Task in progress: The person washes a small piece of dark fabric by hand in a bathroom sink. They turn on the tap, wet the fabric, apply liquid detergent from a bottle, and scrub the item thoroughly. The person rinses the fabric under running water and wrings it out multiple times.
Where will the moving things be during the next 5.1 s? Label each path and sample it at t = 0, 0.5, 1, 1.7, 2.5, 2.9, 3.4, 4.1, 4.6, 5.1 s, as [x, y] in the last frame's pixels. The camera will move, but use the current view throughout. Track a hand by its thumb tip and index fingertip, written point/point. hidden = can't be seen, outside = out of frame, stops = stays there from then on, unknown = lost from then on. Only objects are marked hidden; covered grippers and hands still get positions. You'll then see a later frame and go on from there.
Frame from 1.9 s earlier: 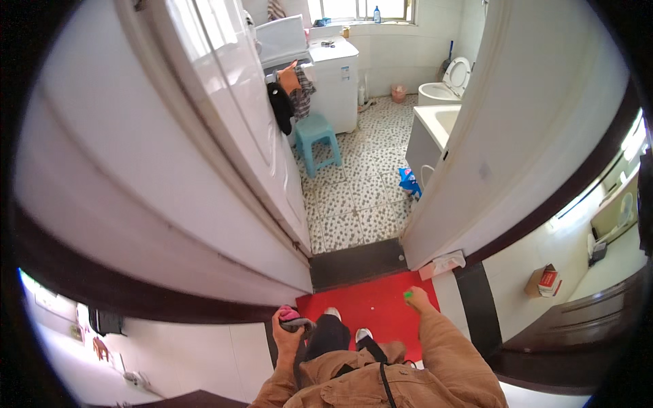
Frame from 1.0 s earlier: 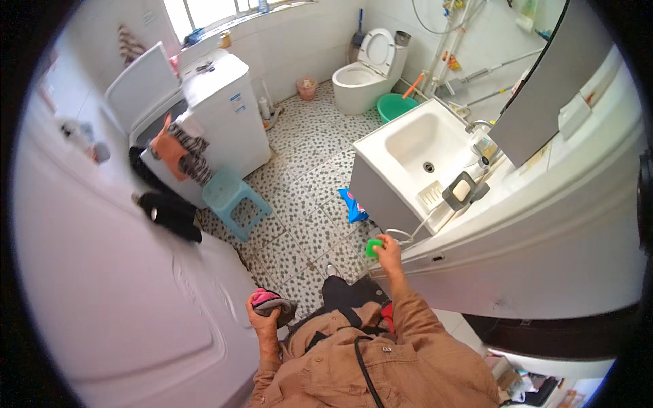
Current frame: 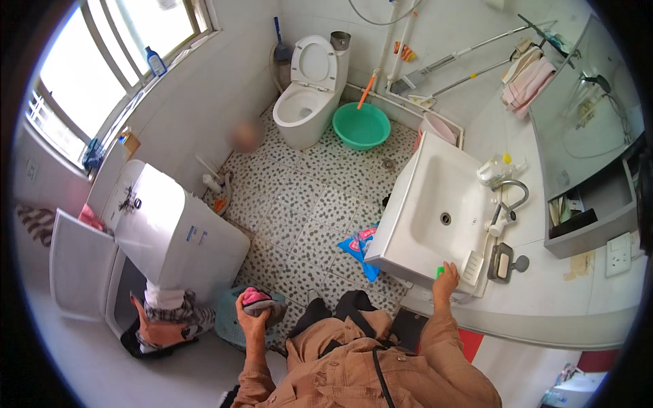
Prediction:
gray and pink cloth: [259, 302] [291, 213] [315, 143] [400, 142] [450, 198] [460, 205] [462, 208] [470, 206] [457, 209] [459, 210]
left hand: [269, 306]/[249, 290] [295, 219]/[285, 197] [309, 136]/[312, 134] [409, 126]/[412, 138] [464, 193]/[459, 201] [474, 197]/[468, 207] [475, 202]/[472, 212] [471, 207]/[471, 216] [472, 216]/[464, 222] [473, 209]/[461, 216]
right hand: [441, 271]/[443, 263] [405, 227]/[407, 227] [380, 183]/[380, 180] [420, 214]/[415, 215] [498, 213]/[497, 225] [490, 227]/[497, 232] [496, 231]/[497, 240] [484, 219]/[482, 212] [483, 217]/[480, 219] [474, 218]/[472, 222]

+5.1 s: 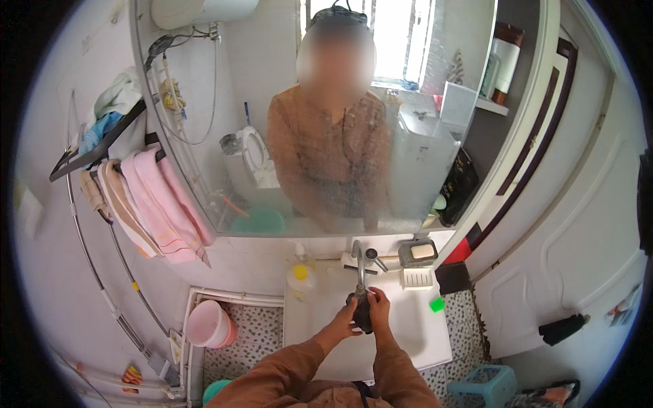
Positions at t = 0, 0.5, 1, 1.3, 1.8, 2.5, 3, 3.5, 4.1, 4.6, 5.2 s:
gray and pink cloth: [361, 312] [342, 318] [351, 320] [348, 314] [335, 322] [353, 309] [343, 318] [354, 309] [357, 312] [361, 317] [356, 314]
left hand: [355, 297]/[361, 307] [338, 295]/[347, 300] [345, 293]/[349, 296] [343, 301]/[351, 308] [335, 302]/[343, 304] [334, 299]/[342, 305] [339, 305]/[345, 304] [338, 292]/[342, 292] [348, 301]/[346, 293] [340, 296]/[344, 299] [348, 303]/[344, 300]
right hand: [367, 294]/[367, 294] [345, 303]/[346, 311] [362, 302]/[356, 309] [358, 298]/[362, 299] [340, 303]/[343, 304] [366, 292]/[366, 292] [350, 304]/[354, 304] [372, 304]/[368, 305] [368, 300]/[367, 299] [371, 299]/[367, 299] [364, 295]/[361, 295]

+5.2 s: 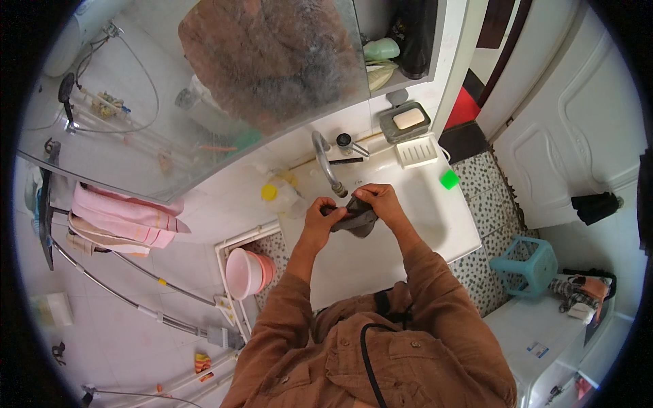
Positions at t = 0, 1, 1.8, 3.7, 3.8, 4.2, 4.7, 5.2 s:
gray and pink cloth: [355, 216] [339, 226] [360, 208] [350, 219] [351, 218] [342, 218] [346, 226] [347, 213]
left hand: [341, 207]/[337, 204] [333, 213]/[332, 206] [313, 215]/[315, 210] [346, 214]/[349, 209] [345, 219]/[348, 220] [340, 218]/[350, 219] [338, 212]/[347, 214] [335, 210]/[346, 217]
right hand: [357, 192]/[355, 193] [348, 220]/[347, 220] [381, 193]/[384, 192] [366, 207]/[365, 211] [363, 208]/[363, 202] [337, 228]/[342, 221] [340, 205]/[348, 204] [350, 202]/[351, 200]

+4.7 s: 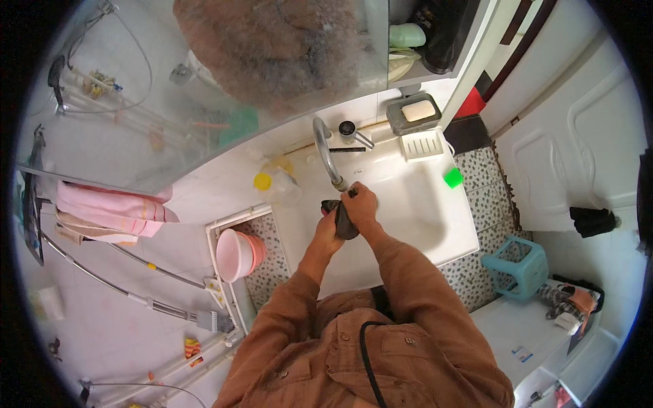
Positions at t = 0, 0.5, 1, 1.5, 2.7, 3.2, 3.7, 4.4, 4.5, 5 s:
gray and pink cloth: [343, 218] [344, 204] [341, 211] [339, 210] [349, 203] [349, 189] [361, 214] [355, 185] [356, 185] [344, 199]
left hand: [335, 203]/[344, 205] [332, 200]/[343, 207] [338, 200]/[345, 199] [345, 206]/[348, 202] [366, 214]/[359, 208] [362, 205]/[355, 192] [357, 211]/[367, 217] [364, 203]/[358, 199] [364, 203]/[357, 199] [338, 192]/[338, 188]
right hand: [338, 196]/[346, 195] [348, 194]/[350, 191] [345, 191]/[350, 190] [347, 182]/[348, 183] [338, 190]/[345, 188] [363, 174]/[360, 166] [357, 188]/[346, 188] [347, 167]/[351, 168] [349, 168]/[353, 168] [366, 192]/[366, 185]

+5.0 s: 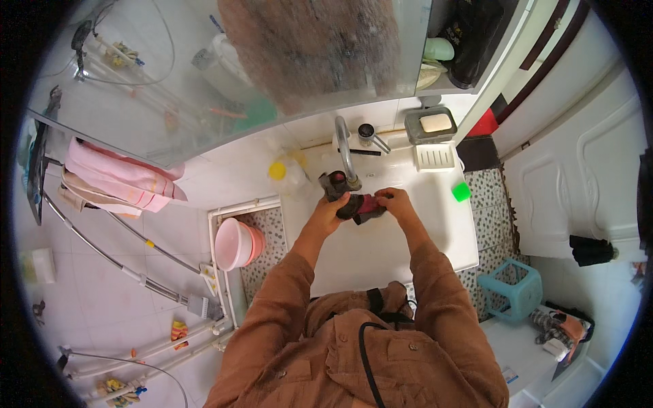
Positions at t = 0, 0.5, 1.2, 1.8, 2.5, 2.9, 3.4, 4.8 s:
gray and pink cloth: [352, 200] [351, 202] [357, 200] [359, 214] [353, 221] [366, 225] [366, 220] [369, 211]
left hand: [347, 192]/[347, 189] [339, 201]/[330, 191] [329, 205]/[322, 190] [346, 203]/[342, 195] [338, 222]/[335, 215] [331, 248]/[337, 247] [328, 224]/[325, 214] [311, 191]/[273, 177]
right hand: [374, 196]/[374, 189] [374, 186]/[372, 188] [396, 178]/[386, 180] [366, 216]/[367, 209] [377, 217]/[370, 201] [397, 203]/[393, 200] [390, 192]/[389, 190] [368, 228]/[374, 221]

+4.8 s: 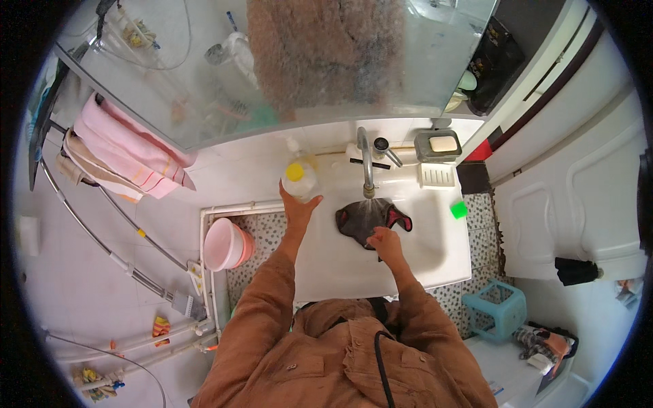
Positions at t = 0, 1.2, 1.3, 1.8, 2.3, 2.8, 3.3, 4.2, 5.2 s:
clear detergent bottle: [300, 182] [329, 235] [333, 234] [352, 243] [342, 239] [340, 226] [336, 227] [335, 227] [348, 214]
yellow bottle cap: [295, 171] [335, 220] [339, 220] [371, 233] [408, 220] [416, 231] [420, 234] [416, 236] [419, 243]
left hand: [319, 197]/[283, 178] [338, 250]/[312, 220] [338, 250]/[316, 219] [344, 260]/[339, 226] [333, 260]/[332, 220] [328, 247]/[328, 211] [324, 247]/[323, 210] [322, 248]/[317, 212] [335, 234]/[333, 196]
right hand: [369, 238]/[375, 232] [383, 177]/[387, 167] [377, 181]/[381, 173] [359, 233]/[370, 231] [398, 229]/[398, 212] [404, 239]/[410, 223] [409, 241]/[415, 226] [406, 243]/[411, 229] [410, 247]/[416, 233]

